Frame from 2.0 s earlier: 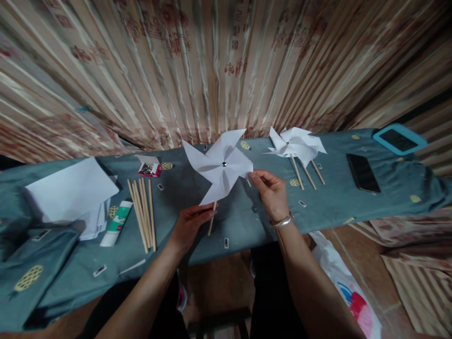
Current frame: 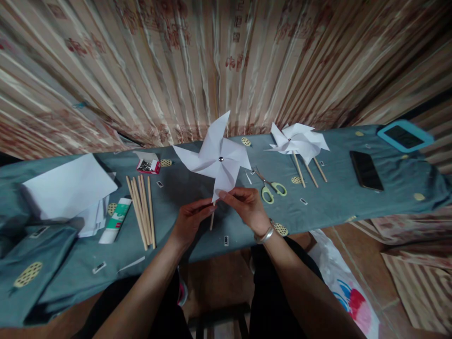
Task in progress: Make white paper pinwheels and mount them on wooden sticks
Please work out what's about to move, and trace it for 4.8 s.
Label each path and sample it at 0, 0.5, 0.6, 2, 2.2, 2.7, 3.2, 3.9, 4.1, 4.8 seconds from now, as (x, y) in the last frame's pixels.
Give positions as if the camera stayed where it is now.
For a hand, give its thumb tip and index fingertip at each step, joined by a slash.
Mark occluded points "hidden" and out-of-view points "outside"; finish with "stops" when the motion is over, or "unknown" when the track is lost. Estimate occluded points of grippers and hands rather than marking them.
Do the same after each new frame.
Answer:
right hand: (218, 193)/(221, 206) (250, 174)/(248, 187) (256, 171)/(254, 181) (235, 184)/(237, 186) (231, 187)/(233, 189) (225, 192)/(228, 196) (222, 194)/(226, 200) (228, 188)/(231, 200) (225, 189)/(229, 201) (216, 195)/(218, 201)

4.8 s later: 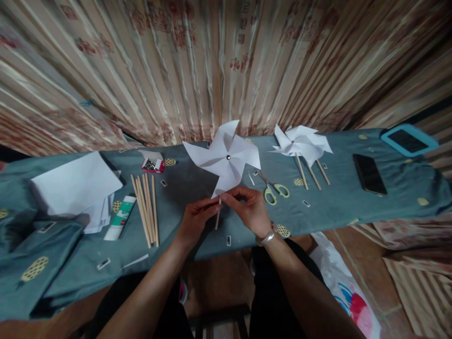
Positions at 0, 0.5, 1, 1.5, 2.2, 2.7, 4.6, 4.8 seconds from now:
white paper pinwheel on a stick: (228, 158) (231, 156) (272, 128) (295, 136) (290, 142) stops
left hand: (223, 207)/(220, 198) (230, 206)/(226, 197) (231, 213)/(229, 200) (228, 214)/(226, 202) (228, 214)/(227, 202) (226, 217)/(227, 206) (243, 259)/(249, 253) (243, 261)/(249, 253)
right hand: (220, 195)/(222, 201) (223, 195)/(224, 198) (266, 171)/(264, 175) (299, 163)/(301, 164) (295, 165)/(298, 166) (295, 168)/(300, 169) (100, 204)/(104, 203) (105, 203)/(111, 204)

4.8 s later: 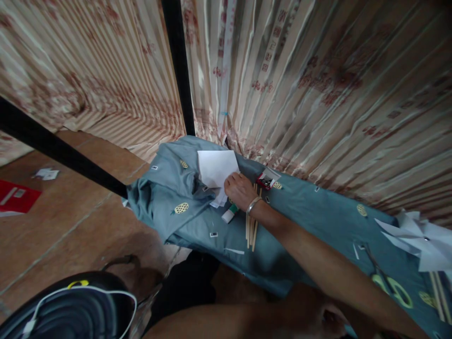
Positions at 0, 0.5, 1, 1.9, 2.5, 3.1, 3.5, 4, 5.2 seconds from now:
square white paper sheet: (218, 168) (219, 168) (220, 169) outside (326, 254) (319, 243) (317, 241) (315, 240) (313, 240)
left hand: (342, 333)/(349, 330) (345, 335)/(351, 325) (345, 334)/(351, 324) (326, 281)/(335, 280) (302, 265)/(309, 263) (297, 250)/(307, 229) (309, 282)/(316, 259) (310, 285)/(313, 258) (312, 285)/(313, 258)
right hand: (231, 186)/(229, 187) (234, 186)/(232, 187) (234, 186)/(233, 189) outside (320, 283)/(315, 267) (329, 256)/(330, 243) (328, 252)/(326, 240) (325, 254)/(322, 240) (328, 244)/(326, 232)

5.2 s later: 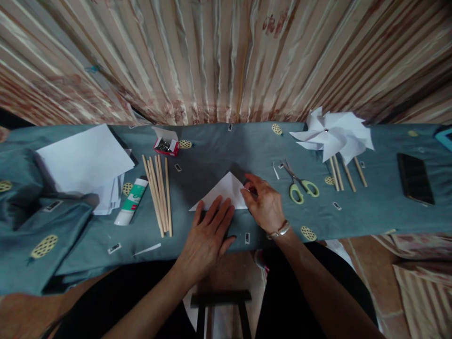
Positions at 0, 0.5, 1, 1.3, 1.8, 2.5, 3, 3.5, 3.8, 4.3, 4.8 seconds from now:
wooden stick: (168, 196) (168, 196) (168, 196) (168, 196) (182, 185) (182, 204) stops
right hand: (245, 188)/(243, 176) (244, 188)/(243, 176) (244, 190)/(242, 177) (245, 190)/(242, 177) (244, 192)/(240, 179) (231, 201)/(233, 178) (271, 204)/(278, 181) (245, 203)/(249, 183) (254, 202)/(255, 183) (278, 202)/(273, 182) (258, 206)/(256, 188)

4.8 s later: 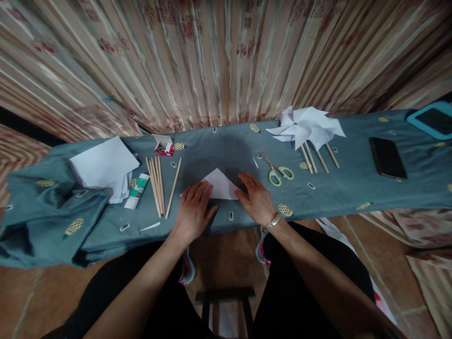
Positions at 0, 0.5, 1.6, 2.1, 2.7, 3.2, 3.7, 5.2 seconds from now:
square white paper sheet: (218, 186) (220, 186) (221, 186) (219, 176) (222, 190) (230, 198) (229, 199) (216, 199)
left hand: (215, 204)/(213, 188) (213, 194)/(211, 172) (212, 193)/(209, 172) (204, 189)/(213, 181) (215, 194)/(225, 199) (217, 206)/(221, 205) (219, 220)/(223, 213) (203, 214)/(201, 197)
right hand: (238, 190)/(236, 176) (234, 198)/(235, 183) (235, 198)/(235, 186) (234, 200)/(239, 172) (242, 207)/(223, 193) (250, 198)/(239, 193) (247, 200)/(237, 194) (234, 194)/(235, 197)

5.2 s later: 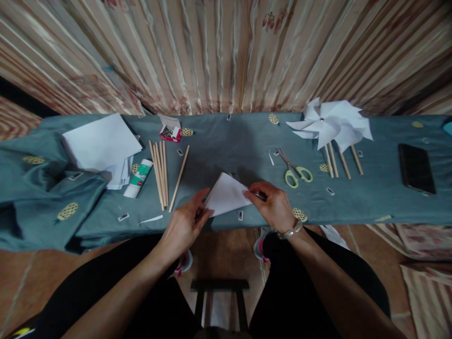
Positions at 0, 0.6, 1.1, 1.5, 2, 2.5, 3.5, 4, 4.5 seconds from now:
left hand: (210, 211)/(209, 191) (236, 225)/(239, 202) (235, 225)/(235, 200) (235, 226)/(235, 200) (234, 225)/(235, 200) (235, 229)/(235, 200) (216, 233)/(226, 210) (191, 246)/(200, 222) (197, 236)/(195, 205)
right hand: (245, 192)/(246, 194) (244, 189)/(246, 194) (244, 189)/(246, 193) (245, 189)/(246, 194) (245, 188)/(246, 194) (239, 193)/(244, 184) (252, 196)/(257, 178) (266, 196)/(259, 183) (244, 200)/(246, 185)

